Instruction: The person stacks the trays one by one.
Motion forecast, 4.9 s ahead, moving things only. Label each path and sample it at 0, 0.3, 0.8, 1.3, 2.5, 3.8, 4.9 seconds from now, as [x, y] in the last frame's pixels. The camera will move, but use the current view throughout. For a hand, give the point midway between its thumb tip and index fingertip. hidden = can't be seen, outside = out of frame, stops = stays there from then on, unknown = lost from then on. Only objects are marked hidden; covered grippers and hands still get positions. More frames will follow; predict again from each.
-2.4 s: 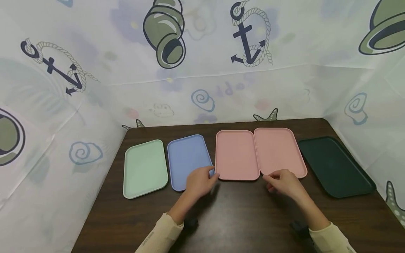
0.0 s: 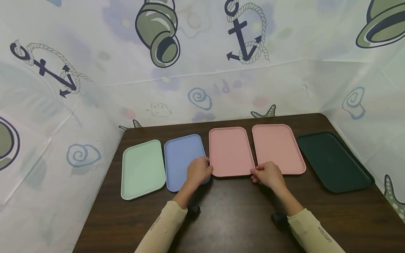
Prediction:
left hand: [206, 164] [206, 166] [205, 167] [205, 168] [239, 168] [257, 174] [256, 175]
right hand: [246, 172] [246, 172] [246, 172] [246, 173] [292, 171] [298, 168] [304, 174]

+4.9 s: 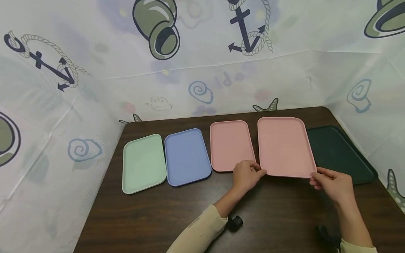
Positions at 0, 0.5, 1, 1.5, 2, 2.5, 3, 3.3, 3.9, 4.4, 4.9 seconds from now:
pink tray: [285, 147] [262, 146] [233, 158] [233, 147] [232, 144] stops
left hand: [257, 170] [236, 175] [210, 186] [208, 171] [208, 166] [209, 165] [209, 165] [209, 165] [200, 171] [173, 177] [162, 184]
right hand: [307, 169] [285, 170] [254, 177] [249, 165] [248, 161] [248, 161] [247, 160] [248, 160] [250, 158] [230, 167] [207, 180]

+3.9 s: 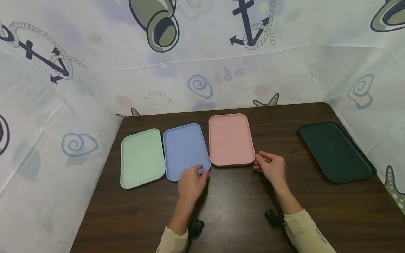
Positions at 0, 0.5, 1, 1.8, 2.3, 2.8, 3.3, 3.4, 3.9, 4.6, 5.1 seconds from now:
blue tray: [186, 152] [186, 152] [186, 152] [187, 152] [187, 152] [186, 153] [190, 153] [191, 151] [201, 144] [231, 144] [235, 142]
left hand: [200, 168] [173, 174] [161, 181] [164, 175] [164, 176] [168, 180] [170, 180] [170, 179] [179, 173] [207, 169] [210, 162]
right hand: [250, 154] [230, 164] [207, 177] [204, 172] [204, 172] [203, 163] [207, 162] [208, 162] [222, 160] [250, 165] [251, 163]

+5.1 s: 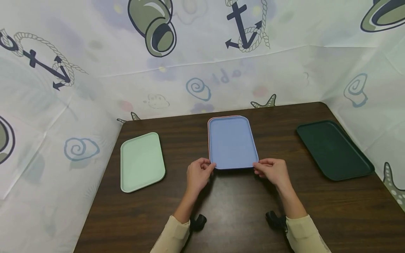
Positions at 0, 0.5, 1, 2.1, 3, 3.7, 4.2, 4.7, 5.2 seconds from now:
left hand: [209, 163] [207, 162] [206, 160] [207, 162] [173, 177] [134, 192] [116, 195] [111, 192] [114, 188]
right hand: [250, 163] [248, 162] [247, 161] [246, 160] [245, 162] [199, 177] [177, 181] [165, 179] [160, 178]

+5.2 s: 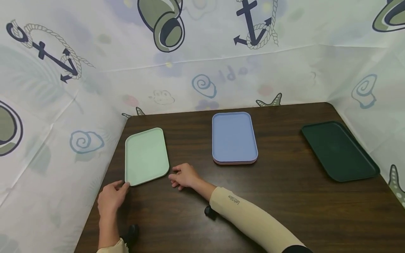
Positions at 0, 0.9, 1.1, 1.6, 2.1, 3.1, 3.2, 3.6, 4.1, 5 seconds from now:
light green tray: [146, 157] [148, 163] [149, 165] [149, 170] [148, 163] [221, 137] [228, 137] [238, 143] [238, 148] [237, 142]
left hand: [120, 182] [128, 191] [129, 192] [131, 196] [134, 195] [194, 164] [200, 162] [210, 163] [210, 166] [211, 159]
right hand: [165, 173] [168, 173] [169, 173] [172, 174] [178, 169] [244, 164] [249, 165] [257, 170] [256, 171] [254, 162]

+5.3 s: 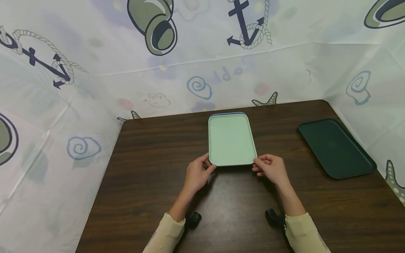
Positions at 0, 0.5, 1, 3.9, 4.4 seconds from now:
left hand: [208, 159] [207, 156] [207, 156] [321, 174] [318, 175]

